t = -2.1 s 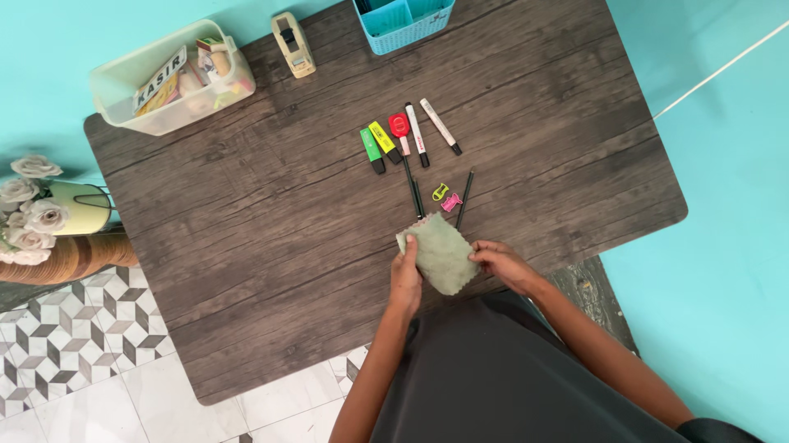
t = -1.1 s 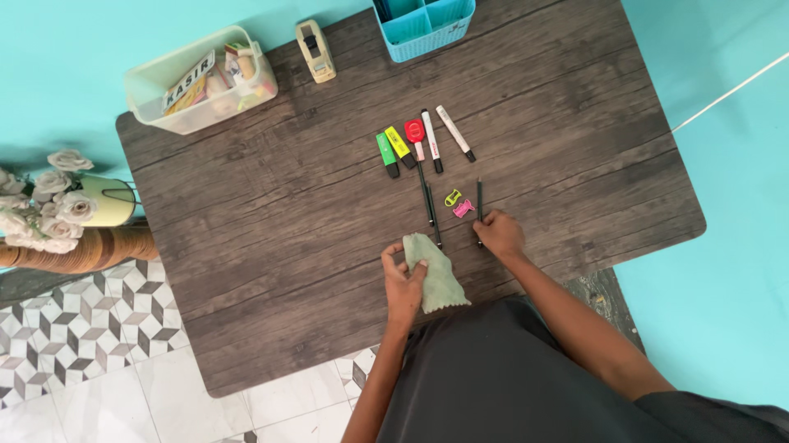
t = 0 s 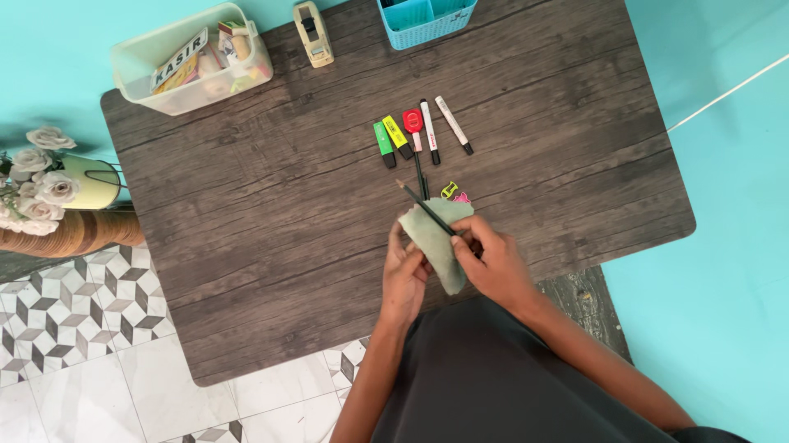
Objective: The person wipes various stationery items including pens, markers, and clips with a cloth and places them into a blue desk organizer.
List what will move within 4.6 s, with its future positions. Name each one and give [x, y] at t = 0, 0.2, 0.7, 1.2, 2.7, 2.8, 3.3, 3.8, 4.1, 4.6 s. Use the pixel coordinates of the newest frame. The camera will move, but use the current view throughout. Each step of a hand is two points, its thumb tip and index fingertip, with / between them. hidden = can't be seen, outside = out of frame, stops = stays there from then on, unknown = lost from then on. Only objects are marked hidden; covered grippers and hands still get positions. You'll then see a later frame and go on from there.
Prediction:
green and pink cloth: [436, 239] [432, 238] [394, 222] [434, 244] [408, 226] [412, 222] [473, 272] [450, 264] [454, 237] [419, 255]
dark green pencil: [427, 209] [408, 220] [454, 213] [427, 238] [427, 239] [430, 239] [468, 254] [579, 148] [427, 214] [441, 261]
left hand: [419, 244]/[408, 218] [420, 234]/[426, 226] [369, 221]/[384, 206] [422, 236]/[434, 223] [376, 220]/[392, 208] [383, 218]/[399, 208] [461, 249]/[475, 254] [428, 246]/[444, 244] [432, 227]/[448, 223] [398, 240]/[409, 236]
right hand: [453, 241]/[454, 232] [439, 255]/[441, 245] [483, 241]/[471, 233] [456, 231]/[455, 222] [462, 253]/[465, 255] [457, 256]/[460, 257] [467, 227]/[459, 219] [595, 160]/[596, 168] [456, 247]/[460, 242] [469, 274]/[474, 273]

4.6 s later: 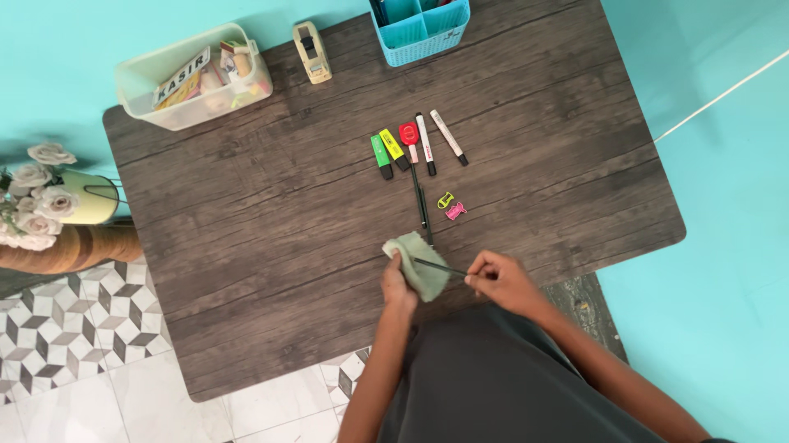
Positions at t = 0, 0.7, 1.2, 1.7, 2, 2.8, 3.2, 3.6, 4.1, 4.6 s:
dark green pencil: [440, 267] [482, 118] outside outside outside outside stops
dark green pencil: [418, 197] [418, 197] [418, 197] [418, 197] [418, 197] [418, 197] [423, 195] [424, 195] [452, 215] [459, 222]
left hand: [398, 250]/[409, 246] [383, 185]/[374, 178] [402, 59]/[387, 45] [400, 47]/[383, 31] [401, 46]/[384, 28] [433, 213]/[421, 211] [432, 215]/[423, 219] [426, 221]/[418, 223] [450, 248]/[450, 251] [405, 259]/[372, 254]
right hand: [468, 279]/[473, 279] [490, 114]/[490, 103] outside outside outside [458, 194]/[452, 191] [470, 256]/[465, 251] [475, 264]/[469, 259] [455, 255]/[450, 249] [470, 255]/[465, 248]

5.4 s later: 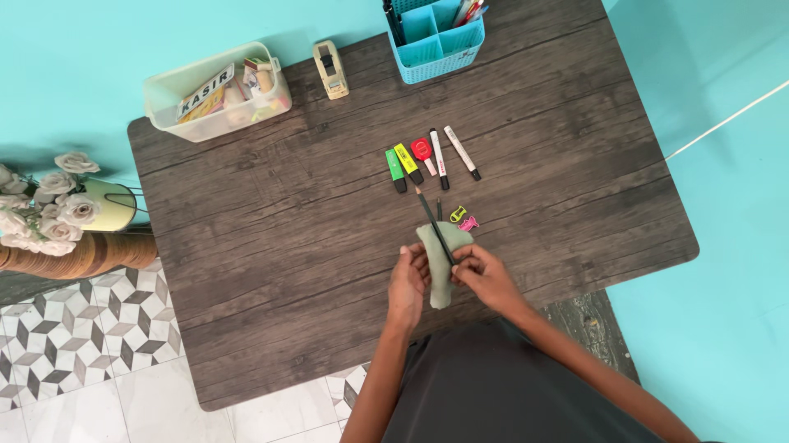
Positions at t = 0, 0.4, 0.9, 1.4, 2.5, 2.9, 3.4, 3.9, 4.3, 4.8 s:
green and pink cloth: [440, 258] [442, 258] [376, 235] [428, 255] [450, 242] [407, 235] [424, 243] [470, 283] [450, 283] [443, 256]
dark green pencil: [435, 226] [425, 231] [434, 248] [417, 251] [425, 209] [429, 253] [424, 261] [458, 285] [512, 163] [422, 216]
left hand: [408, 248]/[430, 242] [430, 251]/[437, 249] [358, 236]/[368, 222] [407, 243]/[418, 236] [429, 242]/[439, 229] [376, 227]/[388, 212] [400, 230]/[415, 221] [460, 268]/[472, 272] [432, 260]/[426, 241] [437, 244]/[412, 224]
right hand: [455, 269]/[453, 260] [448, 278]/[448, 269] [469, 282]/[459, 279] [456, 274]/[453, 267] [455, 246]/[450, 234] [467, 279]/[459, 272] [461, 268]/[460, 262] [473, 244]/[471, 245] [565, 176]/[566, 180] [453, 263]/[459, 262]

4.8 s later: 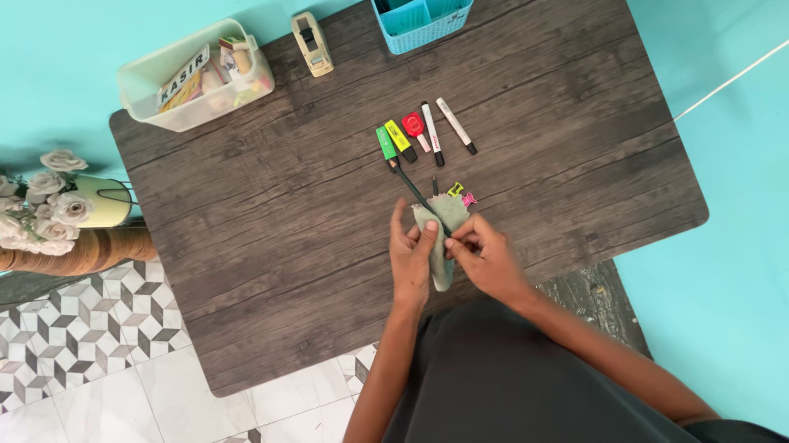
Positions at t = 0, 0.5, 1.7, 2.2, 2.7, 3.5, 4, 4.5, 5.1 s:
green and pink cloth: [440, 234] [414, 219] [431, 259] stops
dark green pencil: [415, 193] [435, 235] [444, 162] outside outside outside stops
dark green pencil: [435, 188] [435, 188] [435, 188] [435, 188] [435, 188] [435, 188] [435, 188] [439, 212] [444, 194]
left hand: [432, 223]/[406, 202] [405, 201]/[396, 192] [418, 153]/[420, 155] [405, 45]/[394, 41] [400, 23]/[388, 19] [412, 141]/[403, 137] [445, 203]/[427, 204] [444, 208]/[428, 211] [447, 200]/[440, 200]
right hand: [449, 242]/[455, 241] [453, 265]/[462, 265] [477, 169]/[470, 159] outside outside [463, 86]/[459, 83] [490, 227]/[483, 223] [485, 247]/[479, 242] [475, 243]/[475, 231]

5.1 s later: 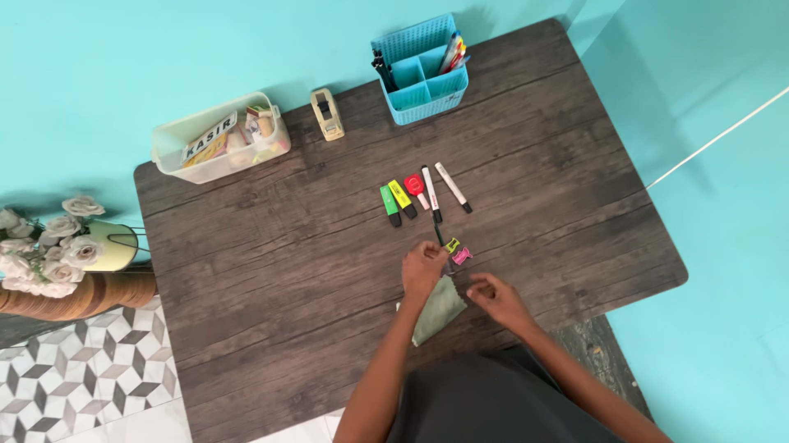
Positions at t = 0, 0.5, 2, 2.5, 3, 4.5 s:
green and pink cloth: [436, 310] [443, 300] [409, 260] [433, 267] [385, 252] [439, 293]
dark green pencil: [443, 246] [454, 264] [434, 279] [434, 250] [451, 262] [524, 193]
left hand: [445, 252]/[438, 253] [442, 291]/[419, 265] [391, 260]/[399, 253] [434, 281]/[438, 269] [376, 258]/[383, 244] [423, 297]/[435, 284]
right hand: [471, 294]/[471, 282] [482, 279]/[470, 280] [470, 295]/[468, 291] [468, 266]/[460, 266] [484, 289]/[476, 280] [518, 244]/[528, 240]

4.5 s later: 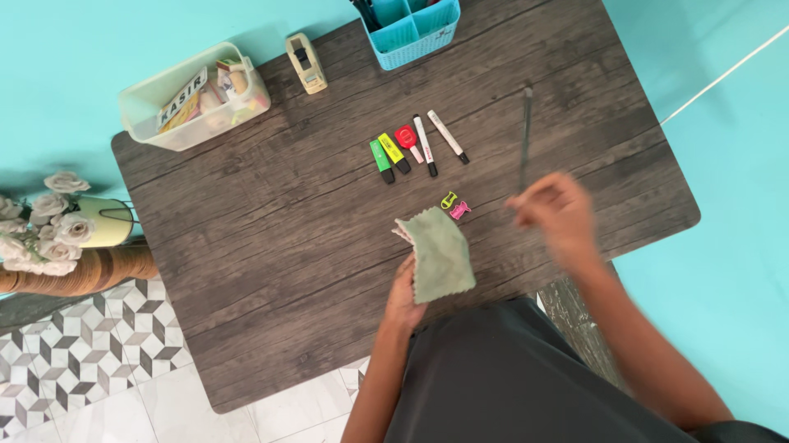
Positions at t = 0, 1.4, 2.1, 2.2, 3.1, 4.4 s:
green and pink cloth: [438, 253] [456, 261] [455, 264] [451, 263] [417, 249] [417, 249]
dark green pencil: [525, 141] [454, 248] [483, 207] [484, 199] [455, 87] [373, 1]
left hand: [421, 258]/[433, 244] [445, 248]/[458, 256] [449, 252]/[456, 266] [444, 250]/[451, 262] [412, 147]/[410, 139] [401, 59]/[391, 46]
right hand: [518, 199]/[529, 193] [467, 225]/[460, 213] [505, 179]/[503, 179] [517, 166]/[514, 168] [476, 63]/[474, 59] outside

